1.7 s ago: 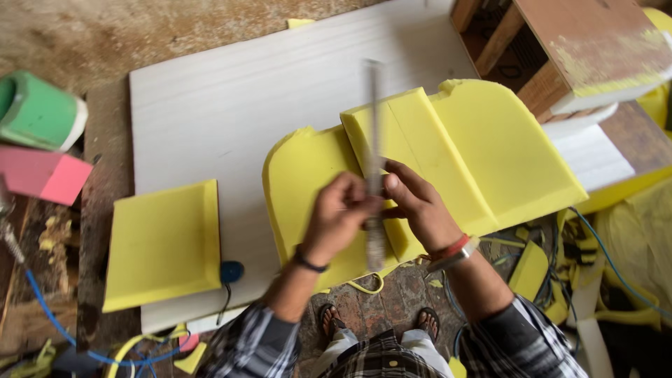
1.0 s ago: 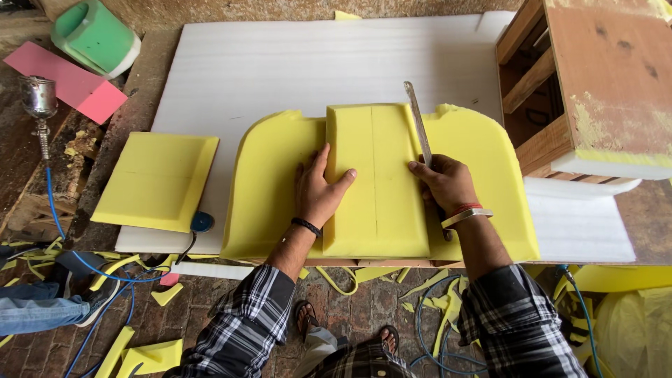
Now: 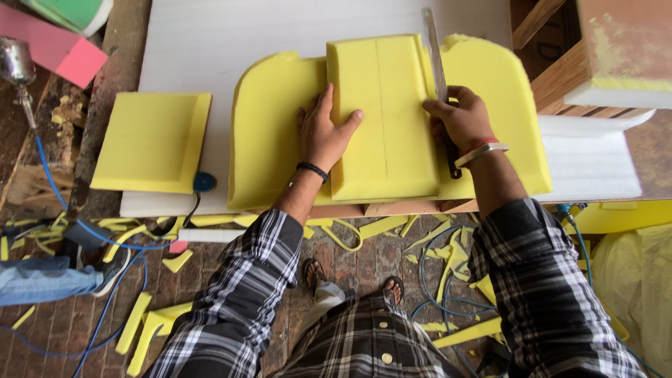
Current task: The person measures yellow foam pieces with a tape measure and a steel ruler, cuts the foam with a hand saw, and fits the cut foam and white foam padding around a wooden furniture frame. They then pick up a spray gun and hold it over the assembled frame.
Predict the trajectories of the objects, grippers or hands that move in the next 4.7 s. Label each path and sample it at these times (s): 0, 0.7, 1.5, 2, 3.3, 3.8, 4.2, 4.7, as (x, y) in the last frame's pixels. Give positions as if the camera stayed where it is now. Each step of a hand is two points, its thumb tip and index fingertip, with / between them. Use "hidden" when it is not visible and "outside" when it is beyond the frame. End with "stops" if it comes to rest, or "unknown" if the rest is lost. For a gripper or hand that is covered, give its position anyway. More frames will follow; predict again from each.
long steel ruler blade: (441, 89) (471, 100) (427, 62) (433, 134) (330, 76) (337, 158) (342, 227) (461, 254)
small bevelled yellow foam block: (382, 118) (385, 119) (381, 116) (380, 120) (390, 123) (386, 123) (388, 134) (378, 131)
left hand: (359, 116)/(328, 86) (414, 120)/(408, 76) (411, 123)/(408, 76) (412, 126)/(407, 78) (385, 150)/(390, 109) (382, 157)/(386, 115) (386, 161)/(385, 119) (366, 230)/(382, 162)
right hand: (431, 99)/(434, 95) (460, 156)/(481, 124) (427, 104)/(433, 84) (433, 167)/(435, 143) (340, 140)/(348, 128) (333, 193)/(331, 162) (349, 304)/(348, 267) (438, 341)/(460, 326)

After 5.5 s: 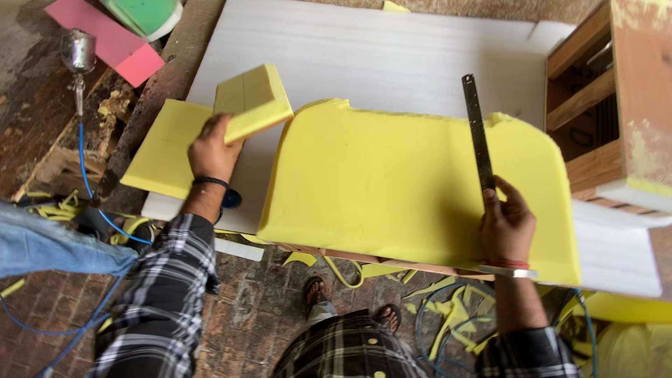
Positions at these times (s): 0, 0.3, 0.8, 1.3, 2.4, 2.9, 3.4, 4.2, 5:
long steel ruler blade: (480, 142) (494, 156) (511, 163) (511, 163) (511, 163) (507, 165) (501, 226) (483, 263) (471, 224)
small bevelled yellow foam block: (252, 102) (260, 126) (257, 133) stops
rectangular yellow foam offcut: hidden hidden hidden hidden (416, 193) (416, 193) (416, 193) (412, 216) (413, 214)
left hand: (238, 134)/(227, 111) (253, 163)/(257, 137) (426, 145)/(411, 115) (411, 134)/(408, 127) (440, 205)/(441, 165) (437, 252)/(454, 214) (441, 228)/(441, 202) (441, 172)/(441, 179) (432, 165)/(435, 174)
right hand: (487, 193)/(491, 179) (494, 203)/(503, 193) (443, 175)/(462, 146) (418, 140)/(430, 134) (480, 247)/(492, 225) (491, 218)/(517, 207) (498, 297)/(503, 283) (477, 337)/(489, 314) (474, 288)/(482, 269)

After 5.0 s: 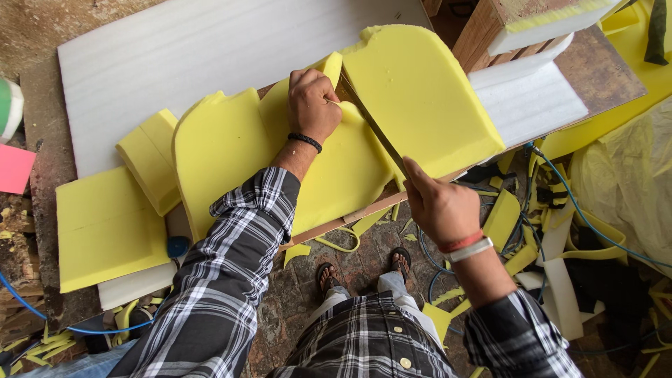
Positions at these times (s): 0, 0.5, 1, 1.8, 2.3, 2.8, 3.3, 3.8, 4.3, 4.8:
long steel ruler blade: (376, 131) (390, 155) (398, 187) (391, 221) (378, 261) (363, 243) (346, 249) (362, 285) (408, 158) (367, 60)
rectangular yellow foam offcut: (331, 152) (338, 149) (339, 151) (351, 153) (358, 158) (362, 154) (362, 150) (358, 143) (244, 77) (203, 223)
left hand: (323, 97)/(328, 104) (325, 99)/(330, 105) (325, 98)/(329, 104) (327, 95)/(334, 101) (329, 96)/(335, 102) (323, 89)/(330, 90) (317, 85)/(327, 85) (308, 75)/(315, 74) outside (180, 133)/(185, 145)
right hand: (412, 186)/(409, 166) (416, 213)/(413, 190) (416, 228)/(417, 205) (400, 256)/(405, 235) (383, 295)/(390, 269) (370, 280)/(375, 257) (356, 293)/(362, 270) (390, 347)/(392, 322) (426, 235)/(430, 221) (386, 95)/(387, 78)

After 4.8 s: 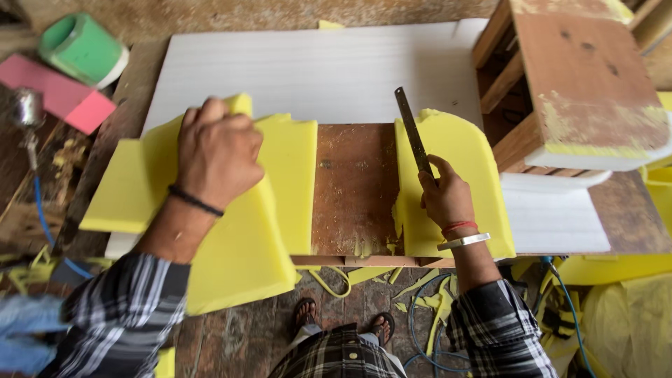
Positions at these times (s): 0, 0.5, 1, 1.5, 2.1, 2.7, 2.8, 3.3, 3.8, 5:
long steel ruler blade: (415, 139) (410, 141) (408, 159) (420, 233) (421, 275) (449, 263) (456, 256) (447, 201) (359, 125) (438, 205)
foam-padded wooden furniture frame: (355, 191) (355, 191) (355, 191) (355, 191) (355, 191) (355, 191) (355, 191) (355, 191) (355, 191) (345, 203)
rectangular yellow foam offcut: (226, 220) (237, 365) (277, 330) stops
thin yellow foam strip: hidden hidden hidden (400, 191) (400, 191) (382, 209) (378, 207) (326, 204) (213, 356) hidden
left hand: (245, 148)/(244, 158) (280, 208)/(293, 206) (337, 201)/(322, 178) (339, 200)/(328, 172) (346, 208)/(343, 196) (394, 219)/(386, 193) (392, 214)/(385, 197) (330, 200)/(324, 200) (273, 321)/(265, 301) (303, 127)/(292, 130)
right hand: (421, 173)/(427, 159) (418, 181)/(422, 166) (420, 203)/(424, 186) (431, 277)/(433, 253) (425, 322)/(433, 297) (473, 352)/(478, 318) (482, 341)/(484, 308) (476, 270)/(469, 261) (390, 163)/(393, 165) (427, 225)/(418, 229)

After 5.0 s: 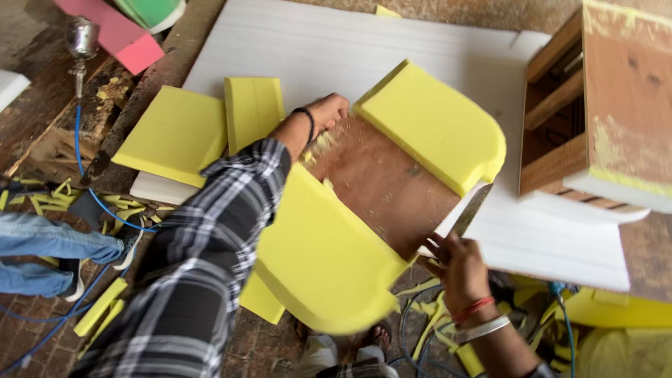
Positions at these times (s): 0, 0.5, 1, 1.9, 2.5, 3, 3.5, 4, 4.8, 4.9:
long steel ruler blade: (469, 213) (487, 145) (416, 83) (469, 139) (516, 197) (524, 214) (524, 173) (473, 213) stops
foam-padded wooden furniture frame: (383, 189) (390, 186) (382, 171) (382, 173) (384, 170) (384, 170) (384, 170) (384, 170) (387, 144) (377, 125)
thin yellow foam strip: hidden hidden hidden (407, 149) (407, 149) (403, 169) (403, 181) (289, 351) hidden hidden
left hand: (350, 108)/(338, 110) (371, 155)/(363, 128) (336, 147)/(316, 129) (335, 150)/(321, 136) (346, 155)/(335, 139) (397, 183)/(398, 180) (416, 202)/(413, 199) (294, 358)/(285, 324) (294, 261)/(338, 265) (304, 254)/(354, 266)
right hand: (454, 231)/(443, 234) (469, 218)/(467, 211) (419, 125)/(415, 111) (454, 175)/(449, 160) (485, 228)/(481, 205) (531, 287)/(524, 262) (501, 217)/(493, 219) (454, 224)/(471, 209) (433, 125)/(445, 91) (396, 136)/(400, 93)

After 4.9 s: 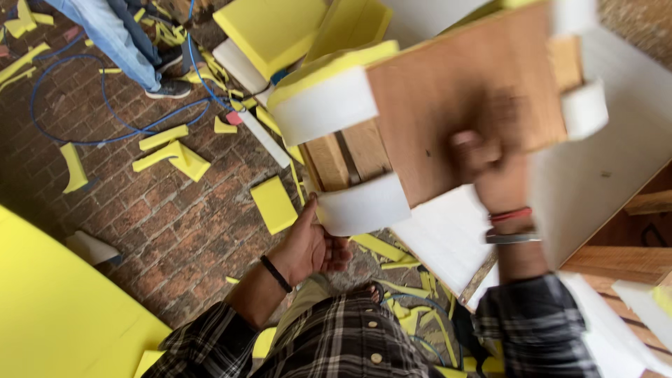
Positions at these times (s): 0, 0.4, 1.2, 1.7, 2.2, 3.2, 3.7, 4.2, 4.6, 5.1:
foam-padded wooden furniture frame: (446, 110) (415, 71) (424, 60) (402, 81) (427, 104) (385, 74) (405, 70) (362, 64) (331, 63) (331, 63)
left hand: (307, 197)/(345, 236) (304, 172)/(305, 178) (366, 158)/(355, 129) (335, 164)/(329, 131) (319, 106)/(304, 71) (289, 99)/(299, 68) (246, 99)/(254, 97) (211, 47)/(217, 27) outside (201, 61)/(223, 68)
right hand: (463, 137)/(502, 91) (399, 115)/(410, 79) (432, 92)/(433, 71) (503, 81)/(518, 67) (506, 163)/(553, 138) (263, 78)/(273, 45) (280, 70)/(270, 53) (276, 68)/(283, 59) (218, 110)/(234, 95) (249, 71)/(265, 40)

